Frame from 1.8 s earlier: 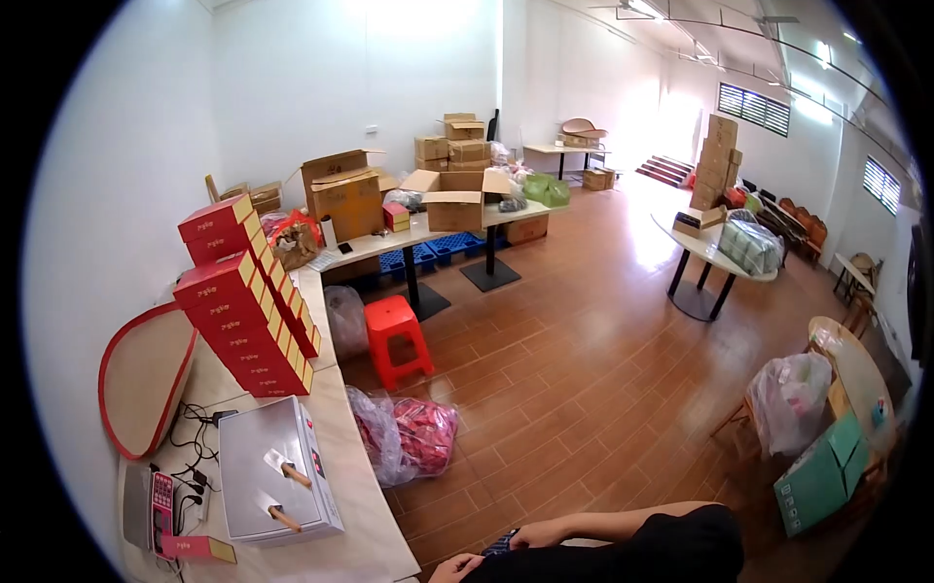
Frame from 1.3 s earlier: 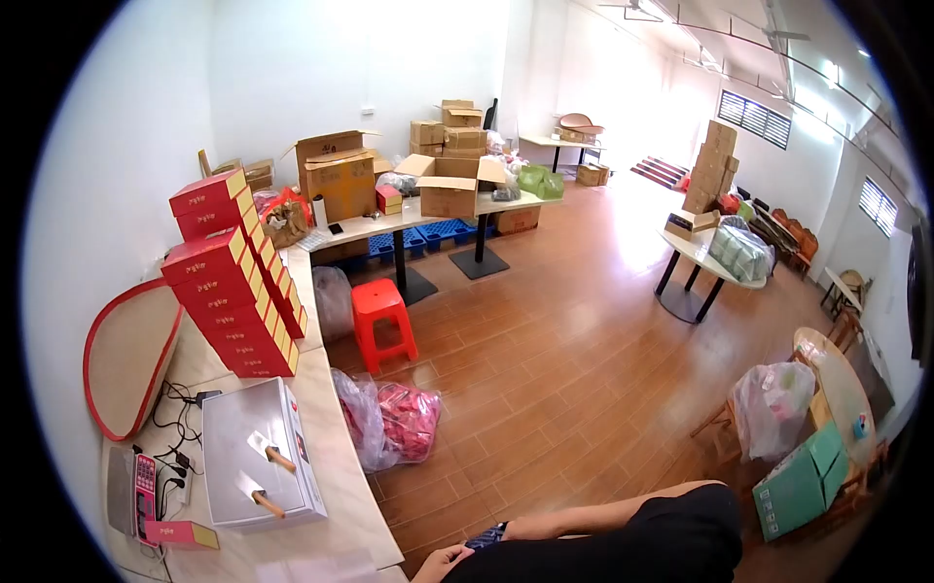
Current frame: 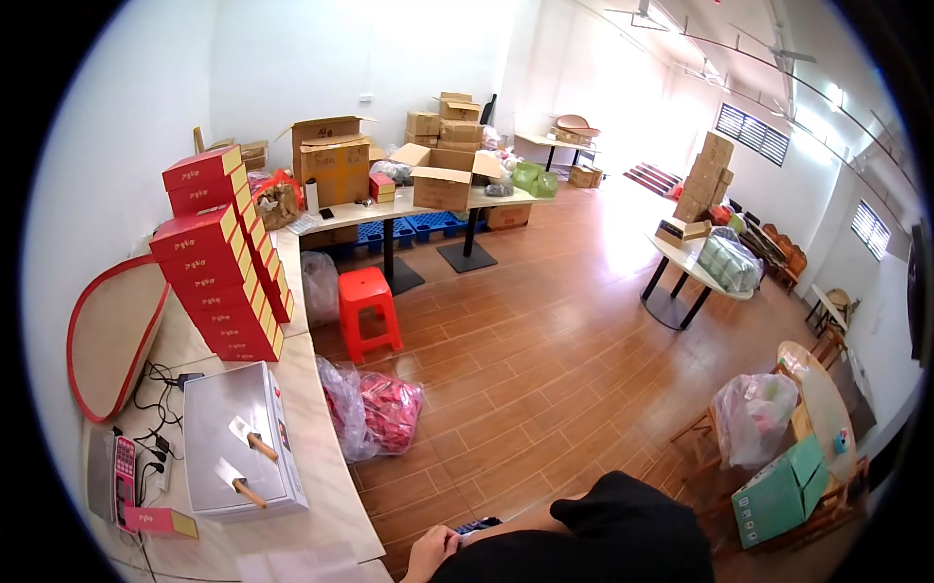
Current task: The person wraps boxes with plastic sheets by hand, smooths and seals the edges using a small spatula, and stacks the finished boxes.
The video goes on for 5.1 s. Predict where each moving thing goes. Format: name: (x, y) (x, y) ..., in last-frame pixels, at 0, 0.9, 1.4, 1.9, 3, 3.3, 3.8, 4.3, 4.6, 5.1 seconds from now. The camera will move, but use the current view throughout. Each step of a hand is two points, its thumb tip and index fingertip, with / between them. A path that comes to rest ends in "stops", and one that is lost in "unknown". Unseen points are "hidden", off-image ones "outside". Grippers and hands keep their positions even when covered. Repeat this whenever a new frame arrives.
clear plastic wrapping sheet: (299, 566) (299, 566) (299, 566) (299, 566) (299, 566) (299, 566) (299, 566) (299, 566) (299, 566) outside
left hand: (458, 540)/(453, 542) (457, 537)/(450, 539) (461, 537)/(457, 539) (465, 535)/(461, 538) (429, 540)/(429, 531) (417, 547)/(436, 544) (417, 543)/(412, 547) (438, 564)/(433, 555) (417, 577)/(411, 570) outside
right hand: (475, 544)/(475, 545) (475, 547)/(476, 548) (482, 554)/(483, 556) (490, 557)/(490, 559) (445, 545)/(448, 552) (451, 539)/(456, 541) (429, 521)/(432, 514) (448, 527)/(455, 519) (404, 532)/(414, 526) outside

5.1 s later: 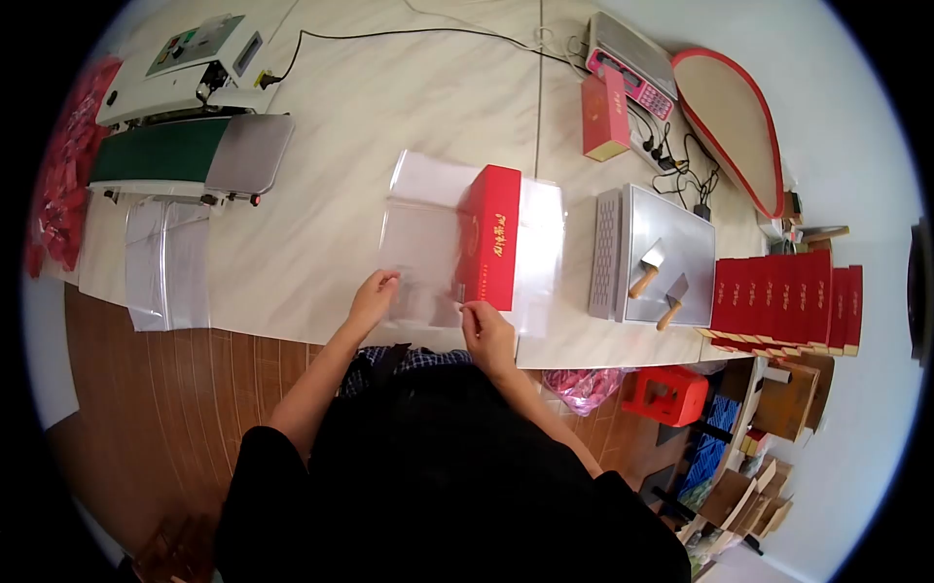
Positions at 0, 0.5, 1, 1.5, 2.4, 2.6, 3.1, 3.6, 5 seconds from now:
clear plastic wrapping sheet: (467, 262) (460, 249) (465, 250) (468, 248) (452, 249) (452, 249) (452, 248) (450, 246) (472, 240)
left hand: (396, 279)/(400, 275) (398, 302)/(393, 296) (402, 305)/(401, 303) (419, 296)/(412, 305) (403, 282)/(396, 283) (403, 268)/(400, 274) (417, 283)/(417, 298) (409, 278)/(409, 298) (491, 267)/(481, 248)
right hand: (465, 311)/(466, 307) (419, 325)/(425, 297) (425, 324)/(429, 302) (420, 315)/(431, 287) (439, 289)/(445, 293) (442, 298)/(443, 299) (428, 304)/(429, 299) (429, 301)/(438, 302) (508, 299)/(514, 296)

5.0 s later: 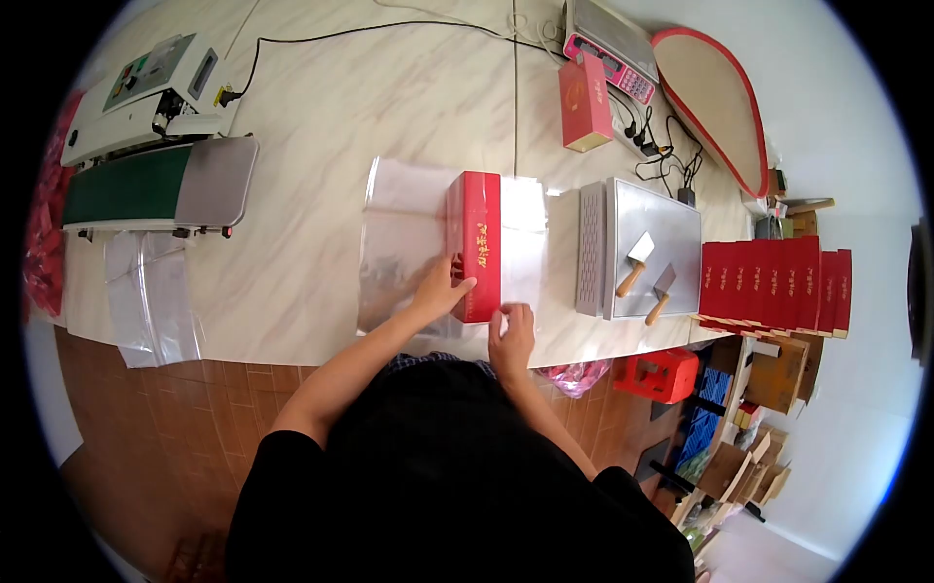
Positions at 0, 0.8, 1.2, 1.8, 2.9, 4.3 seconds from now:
red box with gold lettering: (476, 245) (479, 240) (550, 241) (449, 293) (459, 298) (454, 273)
clear plastic wrapping sheet: (455, 265) (453, 259) (440, 272) (439, 293) (457, 272) (458, 285)
left hand: (476, 279)/(464, 258) (463, 293)/(457, 274) (411, 271)/(417, 272) (345, 247)/(372, 257) (444, 235)/(439, 234) (433, 298)/(446, 268)
right hand: (495, 312)/(501, 307) (463, 259)/(488, 218) (548, 251)/(586, 216) (463, 314)/(427, 298) (466, 322)/(436, 299) (479, 294)/(469, 265)

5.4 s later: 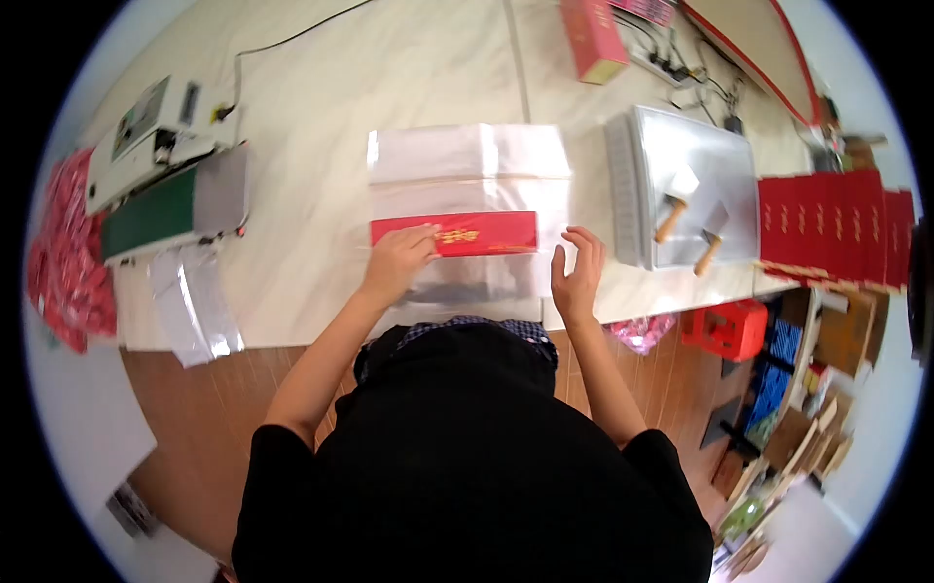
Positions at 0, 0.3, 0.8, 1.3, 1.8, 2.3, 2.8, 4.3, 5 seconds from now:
left hand: (434, 257)/(428, 245) (433, 256)/(431, 245) (368, 264)/(361, 261) (394, 246)/(390, 225) (391, 251)/(384, 248) (388, 253)/(384, 244) (385, 249)/(382, 243) (379, 235)/(372, 236) (379, 236)/(373, 235)
right hand: (558, 248)/(565, 235) (478, 248)/(476, 229) (478, 240)/(479, 234) (476, 238)/(479, 232) (503, 246)/(506, 236) (524, 246)/(525, 242) (523, 239)/(523, 234) (513, 221)/(521, 220) (419, 261)/(406, 227)

